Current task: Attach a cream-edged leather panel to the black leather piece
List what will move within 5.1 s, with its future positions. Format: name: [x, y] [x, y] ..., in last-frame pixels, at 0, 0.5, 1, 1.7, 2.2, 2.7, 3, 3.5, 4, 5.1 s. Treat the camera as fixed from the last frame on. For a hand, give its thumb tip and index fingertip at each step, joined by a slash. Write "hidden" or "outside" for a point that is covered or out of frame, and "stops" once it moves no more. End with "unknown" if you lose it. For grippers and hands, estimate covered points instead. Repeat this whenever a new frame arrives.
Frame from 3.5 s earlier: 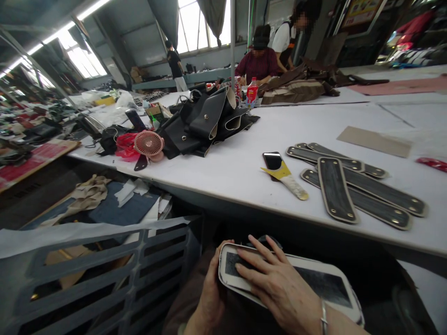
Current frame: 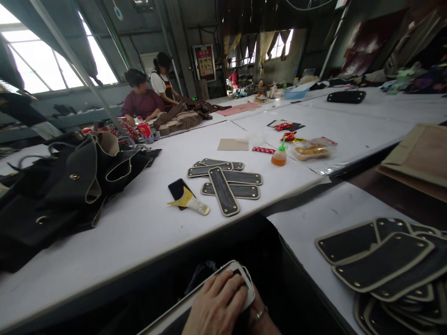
black leather piece with cream-edged panel: [197, 309] [192, 313] [190, 316] [197, 326] [201, 321] [202, 320] [202, 319] [208, 316] [213, 310] outside
left hand: [251, 327]/[251, 291] outside/[252, 292] outside/[251, 293] [223, 285]/[243, 275] [230, 267]/[241, 271] [230, 270]/[245, 276] [233, 272]/[244, 276] [233, 274]/[244, 276] [233, 278]/[242, 274] outside/[136, 319]

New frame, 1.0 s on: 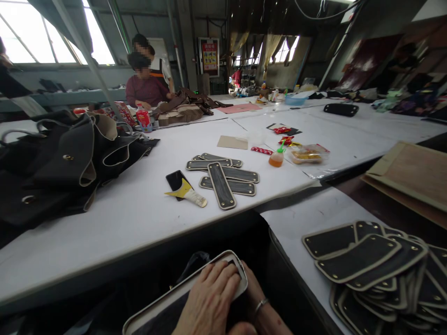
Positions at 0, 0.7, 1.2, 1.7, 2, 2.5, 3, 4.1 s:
black leather piece with cream-edged panel: [187, 298] [193, 307] [197, 303] [197, 303] [197, 302] [202, 299] [208, 294] [187, 316]
left hand: [250, 330]/[246, 279] [220, 270]/[240, 263] [227, 255]/[236, 259] [226, 258]/[240, 264] [229, 261]/[239, 264] [229, 262]/[238, 264] [229, 266]/[237, 262] [111, 321]/[132, 300]

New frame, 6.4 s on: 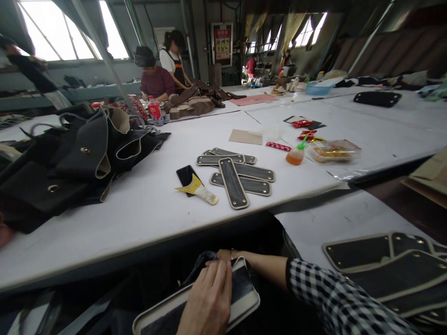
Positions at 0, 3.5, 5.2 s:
black leather piece with cream-edged panel: [199, 305] outside [191, 319]
right hand: [201, 255]/[206, 258] [141, 326]/[135, 316] unknown

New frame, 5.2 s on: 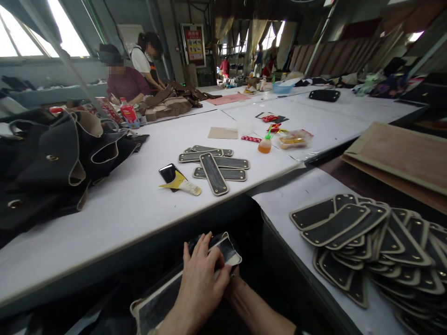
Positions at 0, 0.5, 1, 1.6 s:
left hand: [223, 267]/[223, 266] [223, 264]/[222, 266] [223, 266]/[220, 265] [199, 288]/[204, 292]

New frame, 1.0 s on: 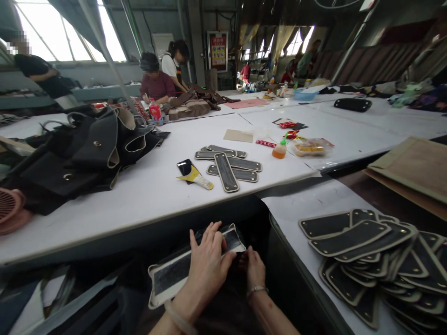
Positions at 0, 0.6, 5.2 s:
black leather piece with cream-edged panel: [196, 265] [197, 261] [206, 253]
left hand: [227, 252]/[225, 251] [205, 265]/[209, 268] [245, 244]/[255, 224]
right hand: [252, 242]/[246, 250] [225, 284]/[220, 266] unknown

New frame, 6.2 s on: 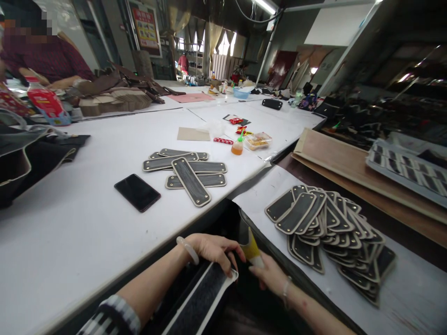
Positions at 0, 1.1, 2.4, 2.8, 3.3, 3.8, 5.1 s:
black leather piece with cream-edged panel: [201, 301] [203, 296] [199, 299] [188, 322] [193, 323] [193, 328] [207, 301]
yellow notched scraper tool: [254, 256] [250, 292] [238, 299] [226, 312] [262, 305] [245, 274] [223, 245]
left hand: [231, 286]/[245, 266] [232, 277]/[241, 240] [230, 265]/[240, 232] [240, 272]/[237, 243] [235, 285]/[229, 251] [237, 296]/[234, 265] [220, 257]/[218, 255]
right hand: [251, 262]/[252, 257] [246, 280]/[250, 289] [230, 283]/[236, 302] [217, 281]/[218, 323] [258, 296]/[256, 324] [239, 261]/[237, 275] [206, 234]/[219, 230]

